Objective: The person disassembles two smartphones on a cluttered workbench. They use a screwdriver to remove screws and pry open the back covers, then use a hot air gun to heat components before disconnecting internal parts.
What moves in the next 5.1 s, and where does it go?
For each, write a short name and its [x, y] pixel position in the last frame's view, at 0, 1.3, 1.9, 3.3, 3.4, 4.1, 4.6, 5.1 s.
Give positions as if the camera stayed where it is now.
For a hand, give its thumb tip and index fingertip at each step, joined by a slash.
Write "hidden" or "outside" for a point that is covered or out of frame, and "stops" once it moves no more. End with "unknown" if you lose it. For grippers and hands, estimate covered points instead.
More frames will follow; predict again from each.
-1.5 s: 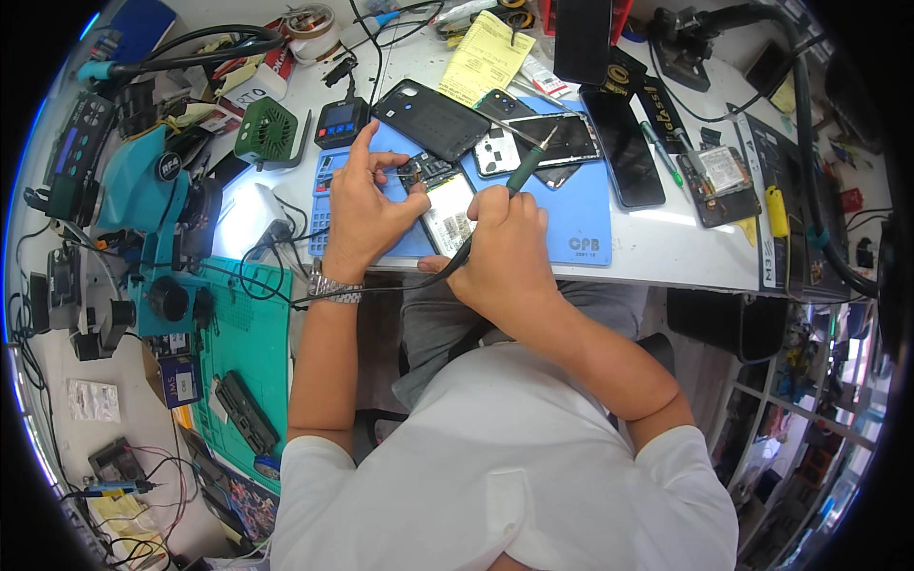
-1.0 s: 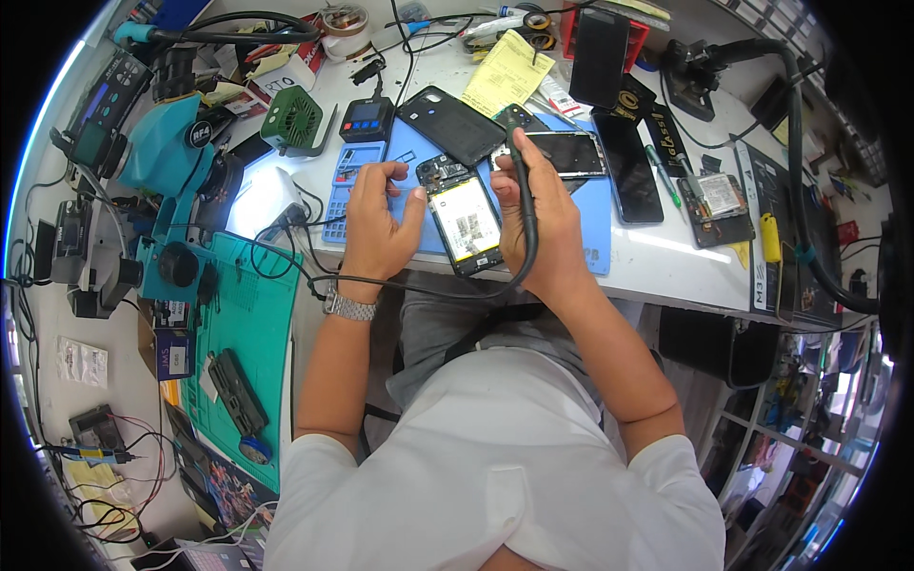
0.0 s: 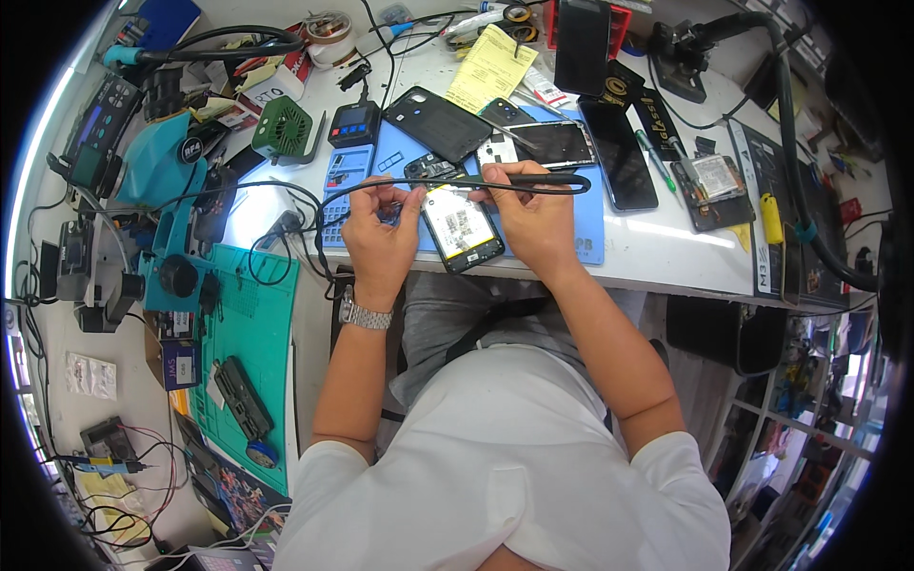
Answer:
soldering iron with green and black handle: [497, 180] [491, 181] [490, 182] [493, 182] [492, 181] [487, 184] [484, 194] [489, 194]
left hand: [419, 195]/[389, 183] [421, 192]/[388, 183] [422, 190]/[388, 182] [421, 188]/[377, 122] stops
right hand: [485, 172]/[483, 176] [477, 176]/[475, 177] [477, 176]/[475, 178] [479, 175]/[477, 176] [478, 175]/[476, 176] [474, 181]/[471, 180] [470, 194]/[469, 185] [472, 193]/[471, 184]

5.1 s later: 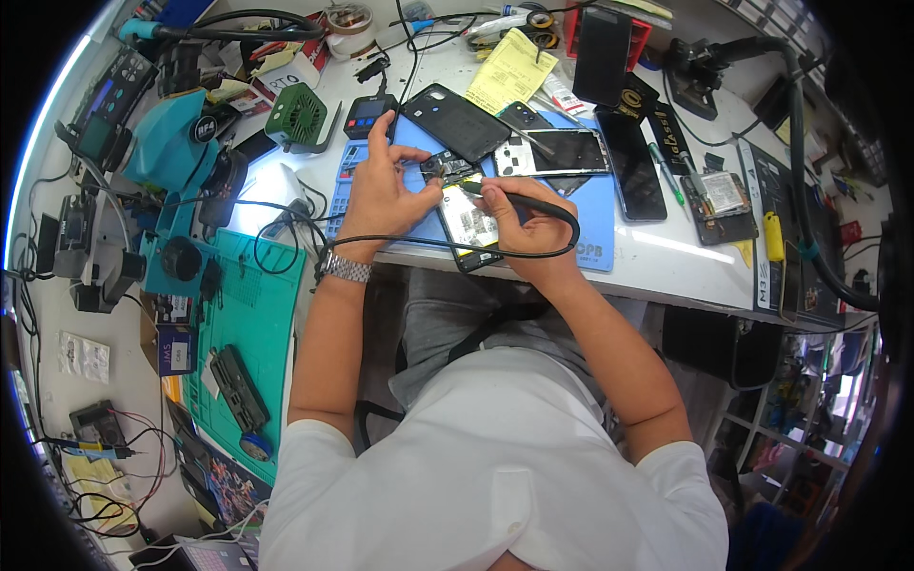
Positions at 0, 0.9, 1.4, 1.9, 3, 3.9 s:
left hand: [436, 184]/[394, 117] [436, 184]/[394, 116] [436, 184]/[395, 115] [435, 183]/[394, 115] [436, 183]/[393, 115] [416, 183]/[407, 157]
right hand: [488, 193]/[487, 185] [487, 196]/[486, 187] [486, 195]/[484, 187] [491, 193]/[488, 188] [488, 195]/[487, 189] [499, 173]/[496, 178]

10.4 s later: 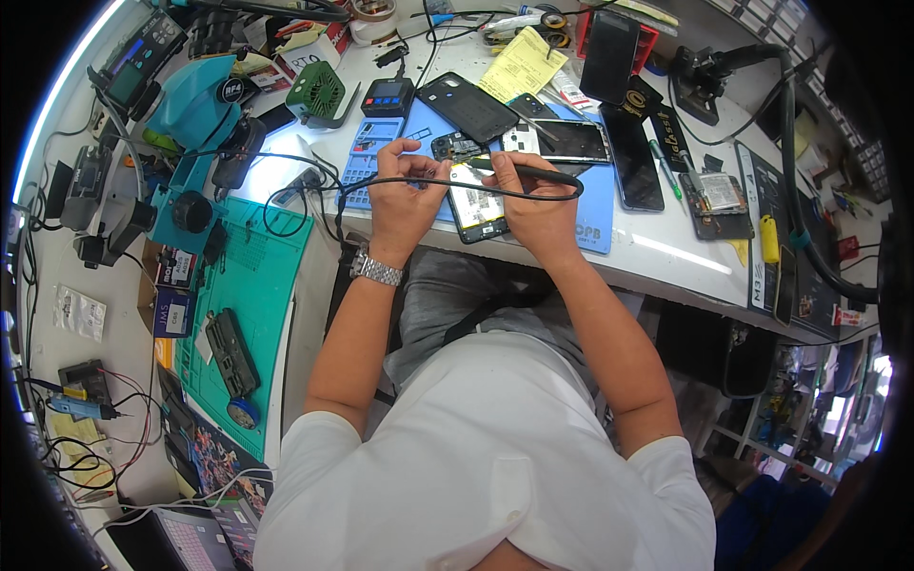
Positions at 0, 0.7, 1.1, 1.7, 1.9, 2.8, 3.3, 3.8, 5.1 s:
left hand: [449, 168]/[415, 145] [420, 159]/[413, 146] [436, 163]/[417, 146] [444, 172]/[412, 151] [448, 172]/[417, 150] [449, 167]/[419, 147] [447, 165]/[416, 146] [431, 160]/[407, 147] [443, 172]/[419, 151]

